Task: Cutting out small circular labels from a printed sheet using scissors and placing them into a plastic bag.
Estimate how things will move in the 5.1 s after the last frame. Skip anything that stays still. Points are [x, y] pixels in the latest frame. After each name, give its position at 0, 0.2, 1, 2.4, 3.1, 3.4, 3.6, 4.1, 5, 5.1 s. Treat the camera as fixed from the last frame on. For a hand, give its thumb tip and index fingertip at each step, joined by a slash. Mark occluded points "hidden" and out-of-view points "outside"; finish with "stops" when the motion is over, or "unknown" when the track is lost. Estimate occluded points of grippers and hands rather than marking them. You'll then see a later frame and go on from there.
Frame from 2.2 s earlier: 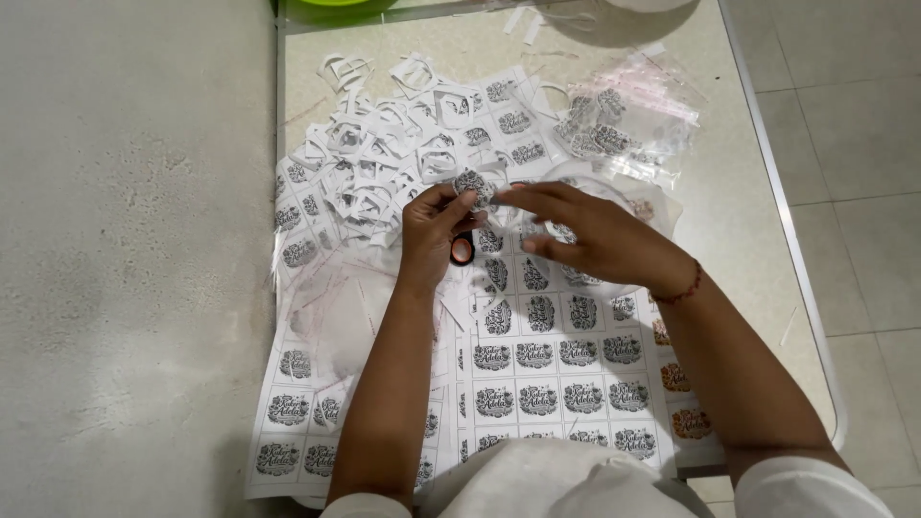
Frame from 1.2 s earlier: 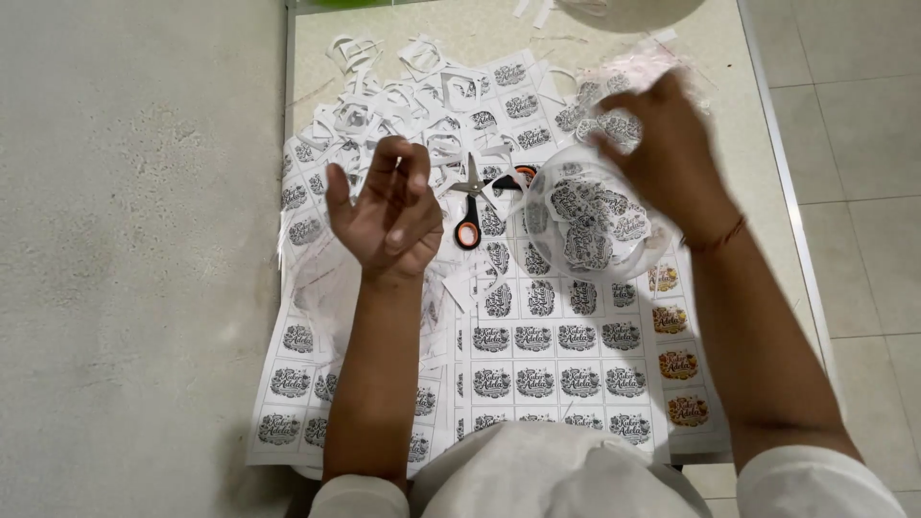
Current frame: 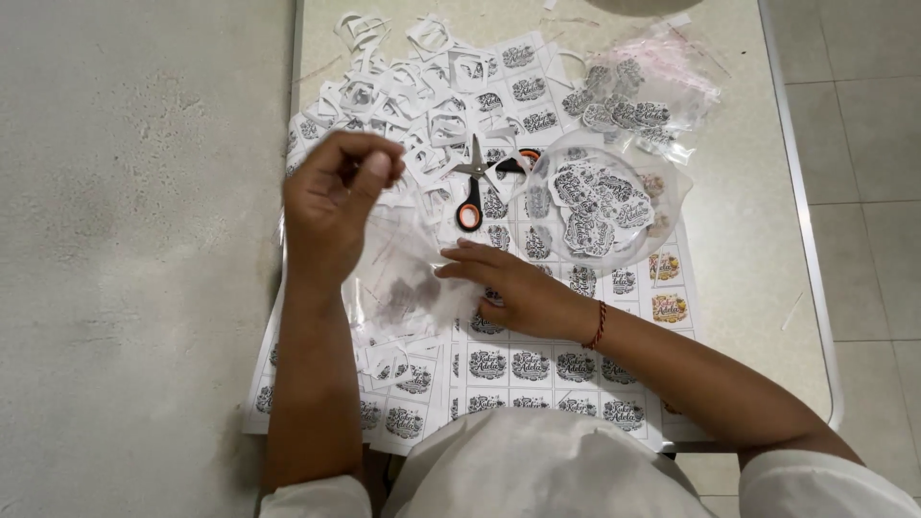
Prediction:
small clear plastic bag: [410, 273] [409, 278] [435, 272] [517, 200] [514, 200] [513, 201] [516, 202] [525, 202] [563, 199] [564, 199]
cut-out black and white label: hidden hidden hidden [585, 191] [619, 172] [549, 181] [548, 181] [538, 189] [544, 194] [544, 193]
left hand: [383, 155]/[396, 150] [294, 98]/[310, 100] [382, 144]/[392, 136] [496, 186]/[493, 178] [486, 181]/[485, 164] [494, 185]/[492, 169] [495, 186]/[492, 172] [504, 193]/[501, 172] [514, 202]/[519, 201] [516, 202]/[521, 200]
right hand: [484, 305]/[443, 273] [484, 325]/[428, 274] [485, 267]/[475, 265] [579, 211]/[585, 178] [620, 185]/[624, 170] [555, 191]/[552, 180] [565, 182]/[554, 183] [551, 193]/[545, 181] [557, 199]/[563, 190] [555, 200]/[564, 190]

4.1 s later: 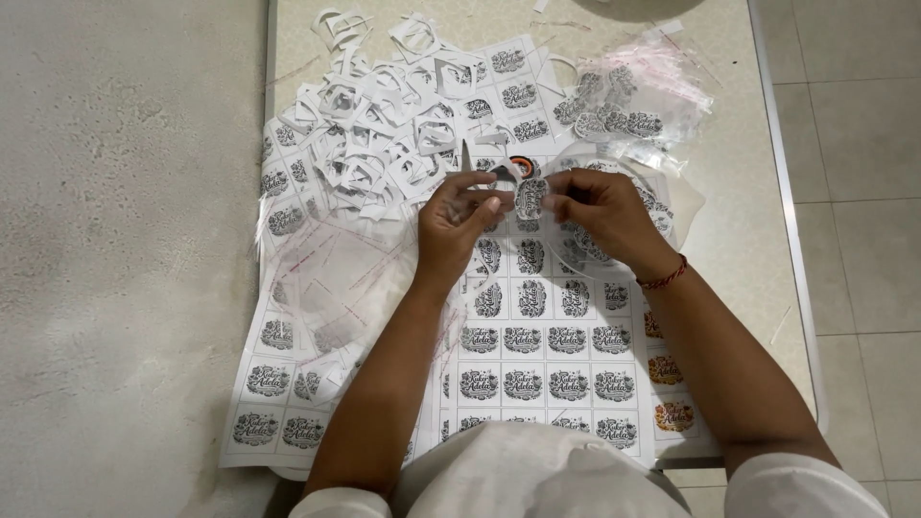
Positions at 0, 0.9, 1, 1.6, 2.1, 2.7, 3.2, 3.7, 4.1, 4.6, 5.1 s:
small clear plastic bag: [518, 213] [558, 210] [559, 210] [563, 220] [565, 218] [562, 217] [564, 221] [565, 220] [564, 221] [563, 217] [522, 185]
cut-out black and white label: [531, 199] [538, 204] [539, 204] [534, 213] [542, 205] [536, 212] [536, 213] [538, 211] [537, 216] [532, 215] [496, 184]
left hand: [496, 203]/[493, 181] [507, 212]/[512, 211] [509, 212]/[514, 210] [516, 218]/[520, 216] [509, 214]/[515, 213] [513, 215]/[519, 217] [521, 222]/[524, 223] [520, 220]/[523, 216] [523, 223]/[525, 222] [522, 222]/[523, 226] [486, 195]/[488, 202]
right hand: [545, 203]/[539, 190] [551, 210]/[558, 201] [549, 211]/[559, 201] [543, 228]/[541, 217] [553, 209]/[549, 201] [545, 223]/[542, 200] [542, 221]/[549, 213] [545, 217]/[541, 207] [540, 226]/[543, 219] [542, 230]/[545, 221] [595, 160]/[587, 167]

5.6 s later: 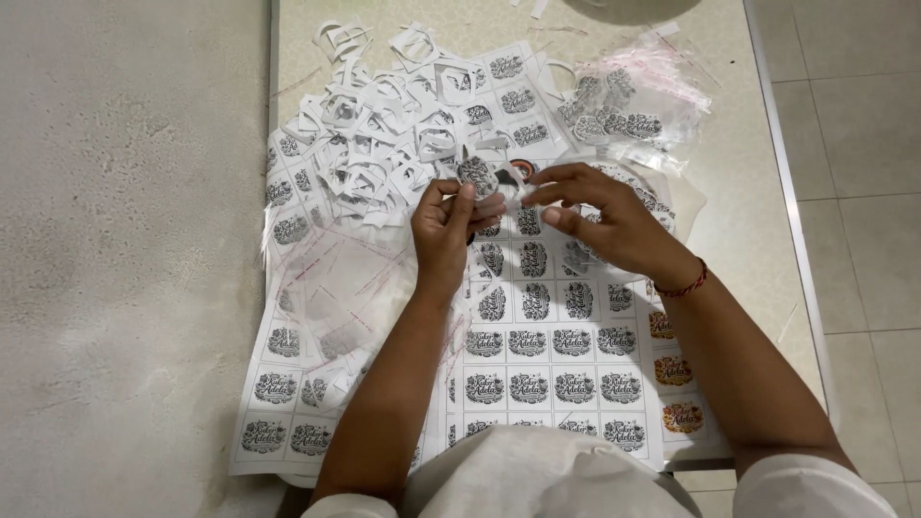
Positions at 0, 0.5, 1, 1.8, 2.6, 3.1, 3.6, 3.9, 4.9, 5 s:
small clear plastic bag: [497, 181] [622, 120] [648, 127] [640, 120] stops
cut-out black and white label: [476, 178] [619, 127] [646, 138] [633, 130] stops
small clear plastic bag: hidden hidden hidden [418, 318] [407, 301] [421, 303] [462, 287] [504, 272] [485, 238] [484, 237]
round clear container of labels: [610, 214] [610, 214] [590, 218] [587, 203] stops
left hand: [468, 187]/[468, 195] [545, 237]/[547, 224] [513, 219]/[509, 226] [303, 225]/[387, 236] [337, 207]/[341, 200] [391, 315]/[370, 306] [382, 313]/[378, 273] [454, 294]/[490, 254] [472, 225]/[471, 218] [472, 224]/[472, 217]
right hand: [542, 207]/[525, 195] [653, 127]/[669, 113] [661, 139]/[647, 114] [426, 349]/[413, 338] [464, 285]/[453, 289] [476, 290]/[463, 296] [513, 265]/[498, 274] [545, 244]/[528, 253] [572, 237]/[574, 217] [578, 234]/[578, 219]

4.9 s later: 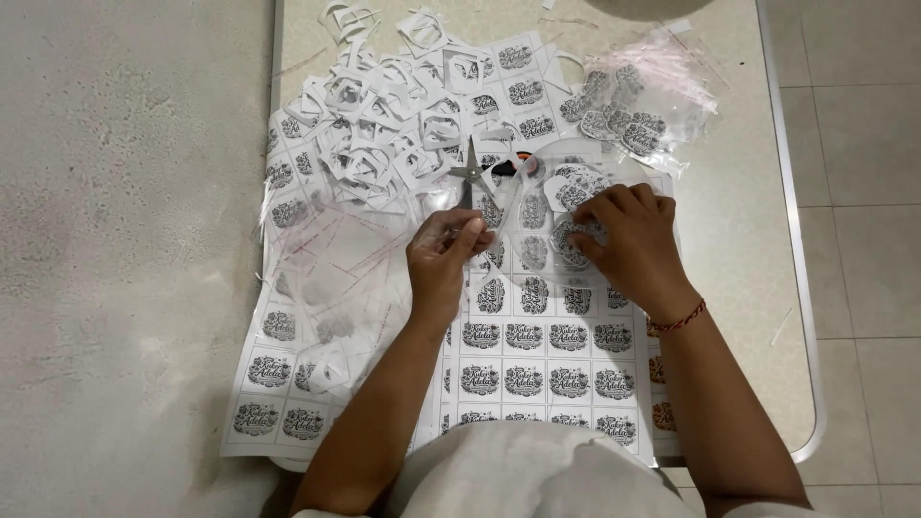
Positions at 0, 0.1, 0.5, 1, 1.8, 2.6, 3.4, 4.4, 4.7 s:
small clear plastic bag: [489, 237] [489, 237] [483, 237] [483, 238] [480, 227] [462, 223] [467, 232] stops
cut-out black and white label: [574, 242] [575, 241] [545, 266] [505, 291] [523, 243] [510, 205] [511, 223] stops
left hand: [476, 224]/[476, 216] [477, 223]/[477, 216] [466, 222]/[466, 213] [466, 223]/[467, 217] [479, 230]/[483, 229] [480, 223]/[485, 217] [479, 225]/[482, 223] [502, 242]/[499, 250] [505, 243]/[500, 253]
right hand: [577, 240]/[580, 220] [583, 238]/[584, 222] [569, 273]/[566, 263] [522, 301]/[517, 295] [546, 247]/[536, 242] [543, 267]/[528, 203] [562, 267]/[530, 208] [550, 275]/[521, 218] [547, 277]/[518, 221]

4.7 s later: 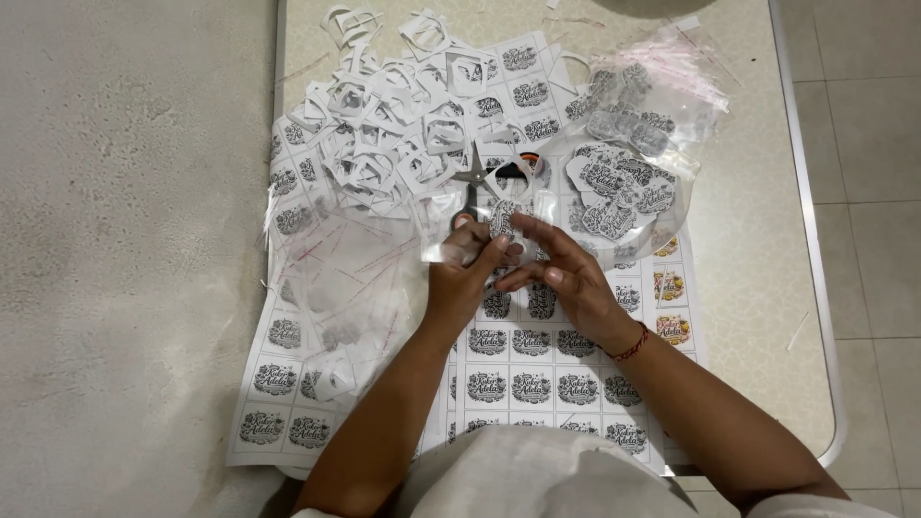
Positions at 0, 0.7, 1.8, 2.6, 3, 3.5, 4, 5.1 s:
small clear plastic bag: [471, 232] [500, 237] [508, 235] [512, 238] stops
left hand: [504, 241]/[500, 251] [466, 226]/[466, 223] [482, 227]/[467, 217] [484, 230]/[470, 219] [483, 230]/[468, 218] [486, 233]/[471, 218] [476, 229]/[476, 222] [482, 231]/[484, 234]
right hand: [546, 274]/[517, 219] [542, 270]/[519, 227] [540, 262]/[513, 224] [534, 268]/[510, 224] [536, 264]/[515, 228] [531, 269]/[511, 230] [545, 249]/[523, 225] [534, 261]/[517, 224]

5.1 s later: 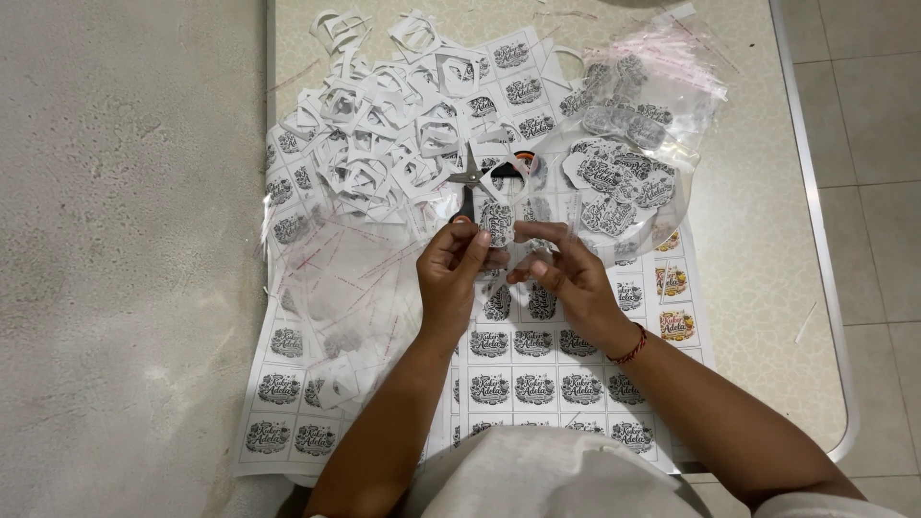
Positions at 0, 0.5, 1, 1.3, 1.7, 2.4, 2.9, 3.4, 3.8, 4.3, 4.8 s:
small clear plastic bag: [514, 245] [513, 244] [513, 243] [512, 245] [513, 245] [515, 242] [514, 243] [514, 243] [478, 224] [459, 217] [613, 169]
cut-out black and white label: [497, 223] [493, 224] [488, 221] [489, 223] [494, 224] [489, 220] [486, 220] [484, 221] [451, 216] [435, 212] [617, 169]
left hand: [482, 235]/[484, 237] [486, 234]/[484, 240] [487, 234]/[489, 238] [471, 233]/[475, 232] [477, 233]/[478, 230] [475, 232]/[477, 227] [480, 233]/[480, 228] [479, 233]/[478, 231] [450, 226]/[451, 229] [435, 224]/[434, 223] [434, 226]/[452, 215]
right hand: [536, 263]/[517, 226] [531, 261]/[512, 226] [530, 262]/[510, 227] [545, 253]/[518, 224] [531, 264]/[514, 228] [531, 264]/[512, 237] [526, 271]/[508, 235] [524, 270]/[506, 241] [545, 263]/[563, 209] [502, 294]/[484, 253] [684, 183]/[664, 152]

